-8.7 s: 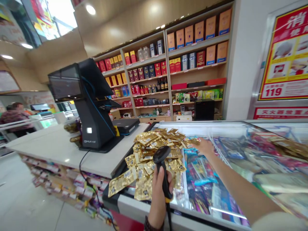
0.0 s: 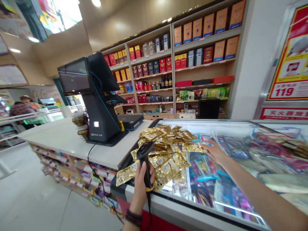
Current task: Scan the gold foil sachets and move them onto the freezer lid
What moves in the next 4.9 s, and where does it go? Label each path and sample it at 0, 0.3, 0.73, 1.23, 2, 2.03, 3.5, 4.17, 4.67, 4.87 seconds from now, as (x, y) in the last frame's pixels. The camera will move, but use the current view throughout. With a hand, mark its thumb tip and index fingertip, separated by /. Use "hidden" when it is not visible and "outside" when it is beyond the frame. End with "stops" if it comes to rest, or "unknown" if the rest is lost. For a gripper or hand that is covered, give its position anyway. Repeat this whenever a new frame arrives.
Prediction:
black handheld barcode scanner: (145, 162) (162, 159) (199, 158) (198, 158) (185, 154) (183, 153) (155, 154) (156, 154) (176, 155) (185, 156)
gold foil sachet: (195, 148) (202, 147) (209, 141) (206, 142) (238, 140) (245, 140) hidden hidden hidden hidden
gold foil sachet: hidden hidden hidden hidden hidden hidden (188, 135) (188, 145) (204, 145) (210, 138)
left hand: (147, 162)/(148, 168) (164, 159)/(164, 164) (202, 157)/(200, 161) (204, 157)/(200, 162) (187, 153)/(187, 164) (185, 153)/(185, 164) (156, 151)/(158, 160) (158, 152)/(159, 158) unknown
right hand: (201, 139)/(201, 142) (206, 145)/(208, 145) (215, 141)/(215, 140) (213, 141)/(212, 139) (248, 136)/(243, 137) (254, 136)/(249, 136) (185, 140)/(187, 138) (191, 149)/(196, 146) (208, 144)/(214, 140) (215, 138)/(221, 138)

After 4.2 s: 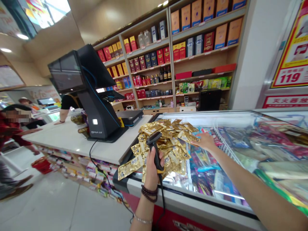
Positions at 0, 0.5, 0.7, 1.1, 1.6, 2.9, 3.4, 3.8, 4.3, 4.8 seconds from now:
black handheld barcode scanner: (155, 148) (175, 149) (184, 149) (184, 151) (186, 151) hidden (157, 148) (156, 152) (160, 152) (173, 152)
gold foil sachet: (188, 138) (203, 137) (209, 130) (208, 129) (206, 131) hidden hidden hidden hidden hidden
gold foil sachet: hidden hidden hidden hidden hidden hidden hidden hidden (197, 144) (199, 136)
right hand: (191, 141)/(196, 139) (207, 136)/(214, 132) (214, 130)/(222, 129) (213, 130)/(215, 129) (210, 132)/(213, 130) unknown

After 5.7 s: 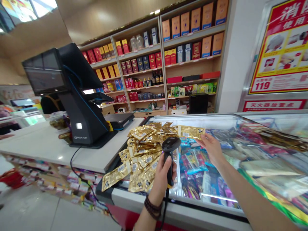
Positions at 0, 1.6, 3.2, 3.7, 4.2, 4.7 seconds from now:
black handheld barcode scanner: (169, 155) (158, 154) (147, 161) (156, 162) (174, 158) (171, 158)
gold foil sachet: hidden hidden (159, 138) (187, 140) (190, 133) (190, 135)
left hand: (172, 156)/(171, 161) (159, 154)/(161, 164) (147, 160)/(150, 165) (159, 160)/(159, 167) (175, 158)/(176, 160) (174, 159)/(174, 163)

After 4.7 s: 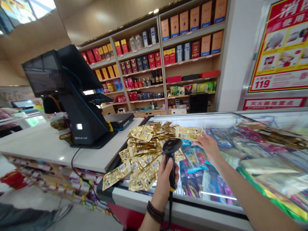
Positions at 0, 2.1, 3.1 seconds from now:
black handheld barcode scanner: (170, 157) (153, 159) (163, 160)
left hand: (173, 157)/(173, 162) (153, 158)/(157, 167) (163, 162)/(166, 165)
right hand: (194, 135)/(196, 133) (225, 120)/(224, 121) (185, 137)/(186, 138)

